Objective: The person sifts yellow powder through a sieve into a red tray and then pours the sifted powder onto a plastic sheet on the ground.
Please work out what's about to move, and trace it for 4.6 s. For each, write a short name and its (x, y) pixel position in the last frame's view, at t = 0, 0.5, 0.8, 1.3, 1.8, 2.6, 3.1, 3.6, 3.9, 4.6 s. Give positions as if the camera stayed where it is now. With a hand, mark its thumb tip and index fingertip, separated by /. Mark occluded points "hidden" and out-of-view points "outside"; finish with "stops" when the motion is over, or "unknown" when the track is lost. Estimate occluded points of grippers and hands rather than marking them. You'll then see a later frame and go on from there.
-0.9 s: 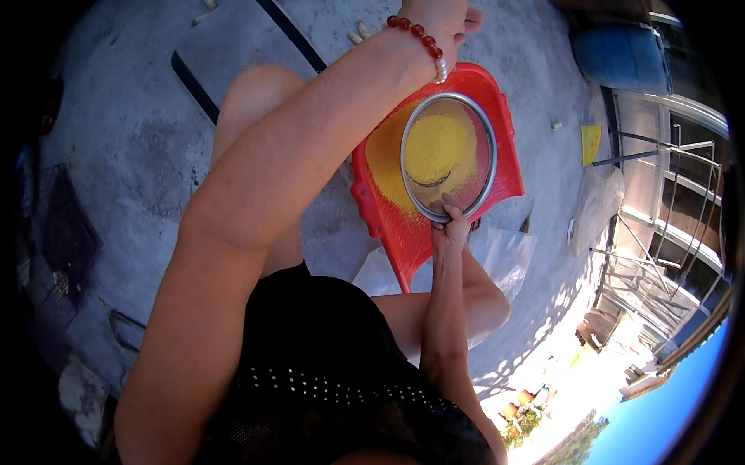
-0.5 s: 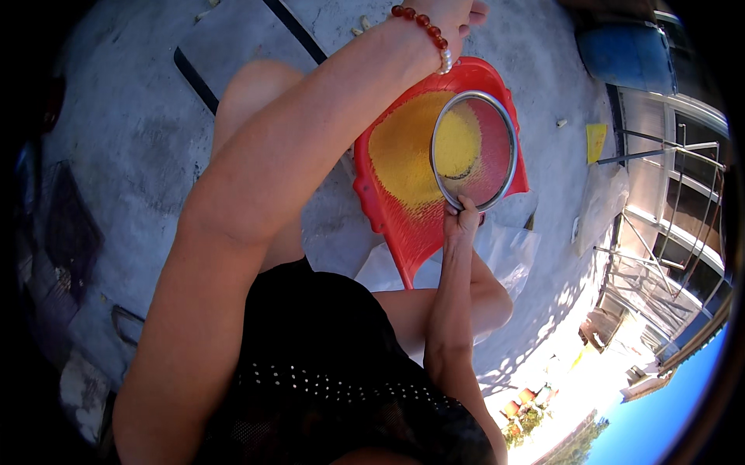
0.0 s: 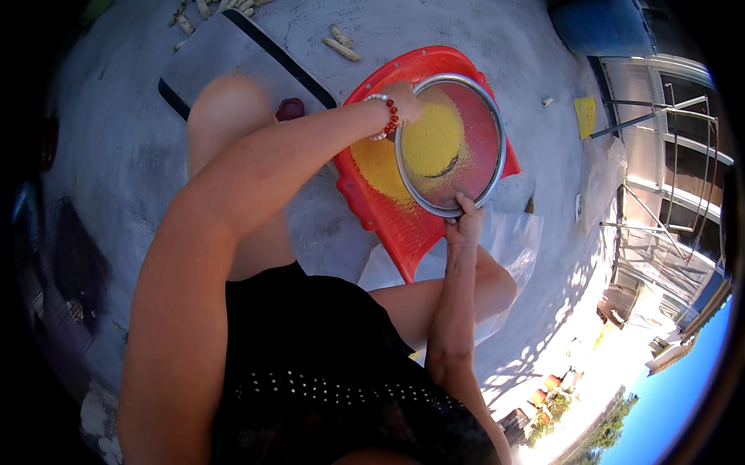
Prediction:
round metal mesh sieve: (449, 145) (436, 148) (437, 146) (437, 139) (438, 145) (430, 148) (418, 142) (413, 135) (434, 136) (416, 140)
left hand: (421, 113)/(415, 103) (394, 126)/(395, 109) (425, 81)/(421, 58) (402, 60)/(392, 57) (389, 82)/(400, 102) (396, 112)/(395, 113) (416, 51)/(400, 41) (408, 62)/(394, 56) (411, 61)/(393, 52) (437, 67)/(426, 60)
right hand: (460, 196)/(458, 185) (422, 192)/(423, 180) (433, 193)/(435, 181) (433, 186)/(436, 175) (440, 196)/(439, 187) (426, 192)/(428, 182) (426, 184)/(426, 178) (427, 176)/(424, 173) (429, 180)/(430, 173) (433, 186)/(435, 181)

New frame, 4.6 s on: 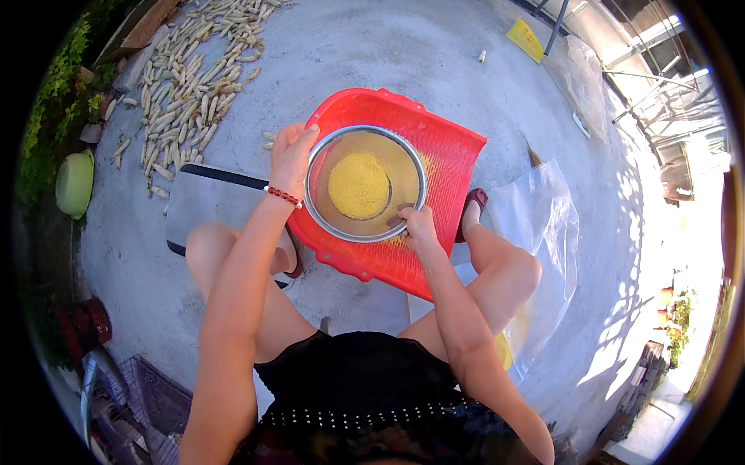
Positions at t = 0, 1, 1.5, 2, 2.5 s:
round metal mesh sieve: (364, 184) (396, 168) (405, 158) stops
left hand: (314, 128)/(309, 127) (289, 95)/(289, 97) (288, 91)/(284, 93) (281, 89)/(279, 86) (279, 85)/(277, 84)
right hand: (403, 211)/(402, 206) (422, 201)/(422, 194) (426, 190)/(428, 183) (432, 185)/(432, 176) (435, 186)/(436, 179)

